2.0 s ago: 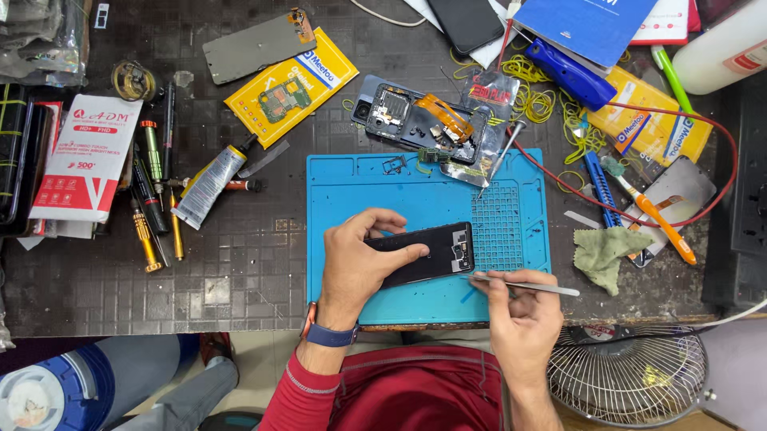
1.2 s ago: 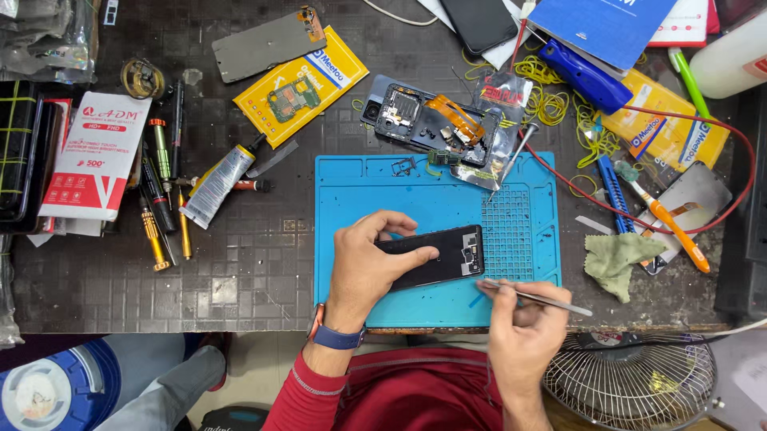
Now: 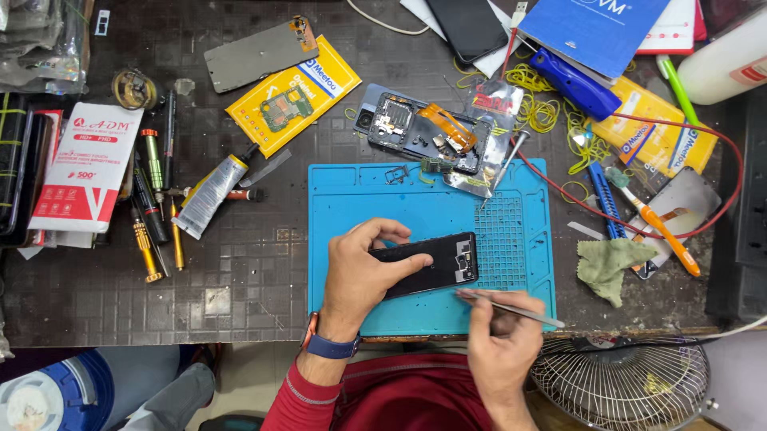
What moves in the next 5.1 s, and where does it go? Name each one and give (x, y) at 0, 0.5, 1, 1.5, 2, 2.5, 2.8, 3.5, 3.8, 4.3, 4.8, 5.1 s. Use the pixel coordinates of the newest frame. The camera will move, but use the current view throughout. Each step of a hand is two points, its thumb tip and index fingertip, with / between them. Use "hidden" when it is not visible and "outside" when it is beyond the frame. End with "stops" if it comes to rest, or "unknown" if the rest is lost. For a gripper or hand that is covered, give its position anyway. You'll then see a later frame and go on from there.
black phone display frame: (422, 266) (423, 264) (423, 265) (424, 262) (424, 264) (423, 261) (423, 260) (425, 258) (427, 252) (420, 240) (388, 248) (389, 255)
metal tweezers: (513, 309) (489, 311) (480, 310) (477, 306) (481, 299) (485, 295) (435, 305) (433, 307) (439, 304) (517, 294) (490, 310) (485, 308)
left hand: (428, 257)/(405, 233) (426, 259)/(404, 232) (428, 258)/(410, 234) (427, 257)/(410, 236) (427, 257)/(410, 236) (428, 256)/(411, 234) (427, 253)/(411, 236) (426, 249)/(410, 234) (423, 244)/(407, 233) (410, 249)/(395, 237) (396, 250)/(397, 244) (398, 263)/(397, 236)
right hand: (481, 301)/(497, 294) (459, 303)/(473, 297) (450, 303)/(466, 298) (448, 300)/(461, 294) (456, 294)/(467, 289) (460, 291)/(471, 286) (414, 303)/(423, 298) (411, 307)/(416, 302) (422, 305)/(425, 297) (495, 289)/(504, 280) (466, 302)/(479, 296) (461, 297)/(474, 290)

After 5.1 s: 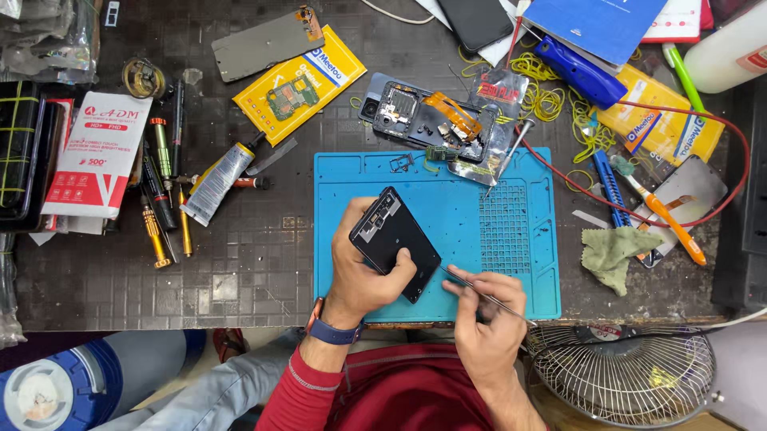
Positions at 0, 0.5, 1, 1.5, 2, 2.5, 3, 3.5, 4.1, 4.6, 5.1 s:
metal tweezers: (490, 298) (487, 298) (490, 246) (487, 255) (504, 251) (503, 252) (495, 254) (502, 261) (499, 275) (486, 289) (484, 289)
left hand: (404, 252)/(403, 225) (400, 242)/(401, 233) (400, 243)/(399, 230) (402, 242)/(401, 231) (403, 241)/(401, 229) (404, 241)/(402, 230) (406, 242)/(405, 229) (405, 240)/(402, 234) (405, 239)/(402, 228) (420, 239)/(412, 225) (421, 238)/(412, 227)
right hand: (467, 287)/(480, 280) (465, 285)/(478, 281) (470, 250)/(474, 244) (469, 259)/(471, 251) (481, 255)/(488, 246) (482, 254)/(487, 247) (476, 258)/(479, 252) (480, 257)/(488, 252) (476, 266)/(483, 260) (459, 285)/(469, 279) (459, 285)/(466, 280)

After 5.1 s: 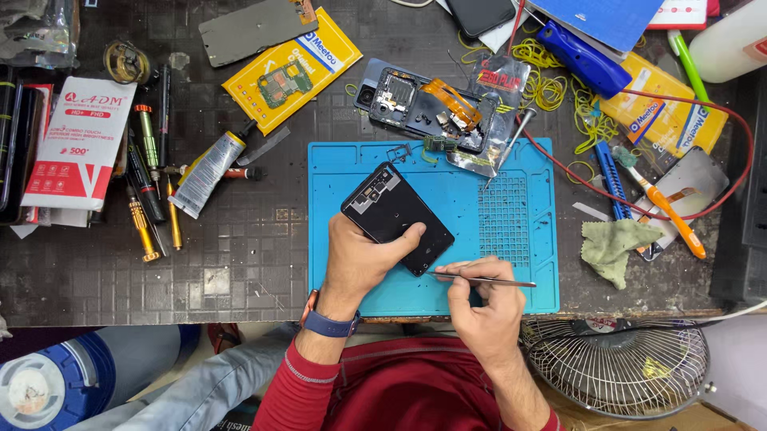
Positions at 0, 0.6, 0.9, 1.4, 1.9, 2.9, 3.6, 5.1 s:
black phone display frame: (398, 220) (401, 220) (402, 222) (395, 273) (410, 223) (405, 223) (404, 222) (433, 222)
metal tweezers: (483, 279) (483, 275) (491, 276) (550, 272) (535, 263) (511, 254) stops
left hand: (420, 227)/(411, 216) (391, 207)/(388, 236) (399, 214)/(397, 233) (322, 284)/(341, 275) (407, 222)/(394, 206) (405, 219)/(388, 198) (405, 219)/(389, 201) (418, 220)/(387, 190)
right hand: (458, 275)/(465, 270) (458, 274)/(467, 266) (466, 275)/(475, 265) (546, 269)/(549, 262) (523, 261)/(530, 253) (490, 254)/(491, 247) (481, 255)/(481, 251) (486, 257)/(489, 250)

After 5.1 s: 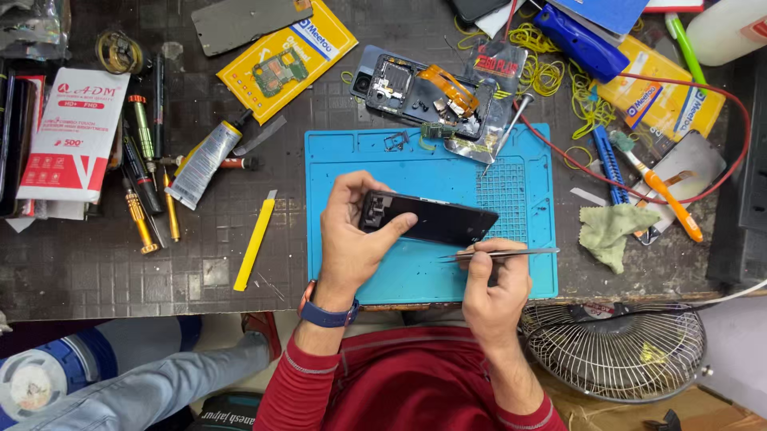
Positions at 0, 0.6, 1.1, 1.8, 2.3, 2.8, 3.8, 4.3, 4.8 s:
black phone display frame: (427, 219) (418, 220) (424, 222) (420, 208) (416, 227) (407, 226) stops
metal tweezers: (500, 254) (510, 258) (499, 275) (491, 277) (529, 242) (539, 250) (525, 240) stops
left hand: (411, 217)/(380, 188) (404, 234)/(408, 201) (416, 210)/(422, 207) (417, 204)/(416, 195) (430, 226)/(436, 205) (422, 220)/(423, 204) stops
right hand: (479, 253)/(482, 247) (490, 257)/(496, 249) (482, 280)/(474, 291) (496, 281)/(475, 302) (518, 237)/(520, 220) (524, 240)/(526, 237) (508, 232)/(510, 228) stops

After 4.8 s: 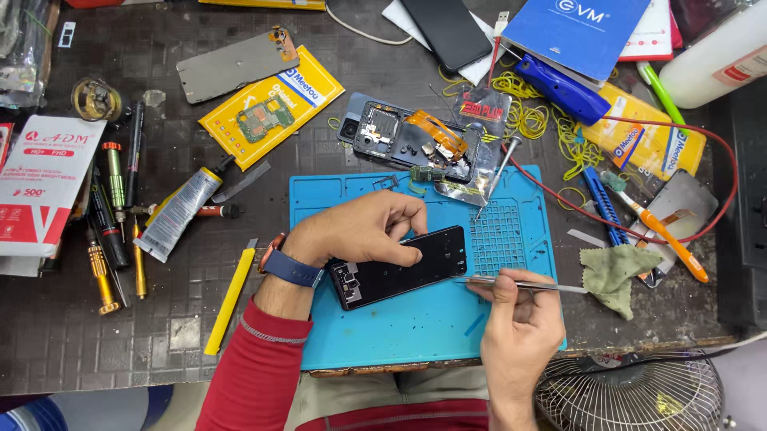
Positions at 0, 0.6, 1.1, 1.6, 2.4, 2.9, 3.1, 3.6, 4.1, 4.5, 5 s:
metal tweezers: (523, 284) (521, 282) (531, 285) (532, 284) (531, 284) (521, 285) (520, 286) (520, 287) (492, 297) (488, 308) (491, 296)
right hand: (502, 276)/(504, 270) (503, 273)/(502, 269) (511, 275)/(513, 273) (513, 274)/(512, 272) (508, 272)/(509, 272) (500, 275)/(503, 277) (500, 273)/(502, 275) (499, 275)/(501, 277) (473, 285)/(478, 287) (457, 294)/(466, 296) (467, 284)/(468, 289)

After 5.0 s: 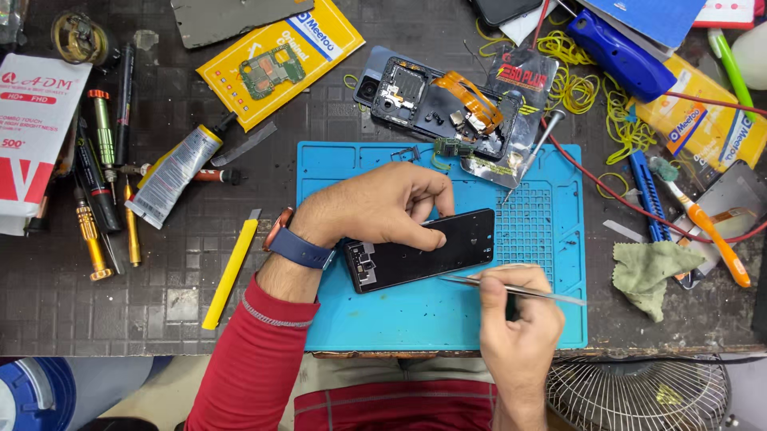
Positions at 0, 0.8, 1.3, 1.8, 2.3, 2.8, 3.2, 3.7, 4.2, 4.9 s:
black phone display frame: (421, 251) (421, 249) (421, 248) (422, 250) (458, 224) (474, 248) (447, 197) (426, 236) stops
metal tweezers: (514, 290) (495, 291) (498, 292) (497, 297) (597, 321) (592, 320) (586, 314) (543, 278) (551, 280) (540, 276)
left hand: (438, 245)/(437, 227) (438, 243)/(438, 227) (438, 244)/(441, 220) (439, 247)/(444, 222) (417, 243)/(413, 208) (467, 274)/(475, 259) (447, 186)/(432, 182) (444, 227)/(436, 210) stops
right hand: (488, 274)/(489, 280) (471, 281)/(477, 281) (475, 281)/(481, 281) (477, 283)/(484, 285) (601, 308)/(588, 310) (585, 302)/(577, 306) (589, 301)/(579, 300) (528, 273)/(537, 260) (533, 276)/(545, 266) (519, 274)/(532, 264)

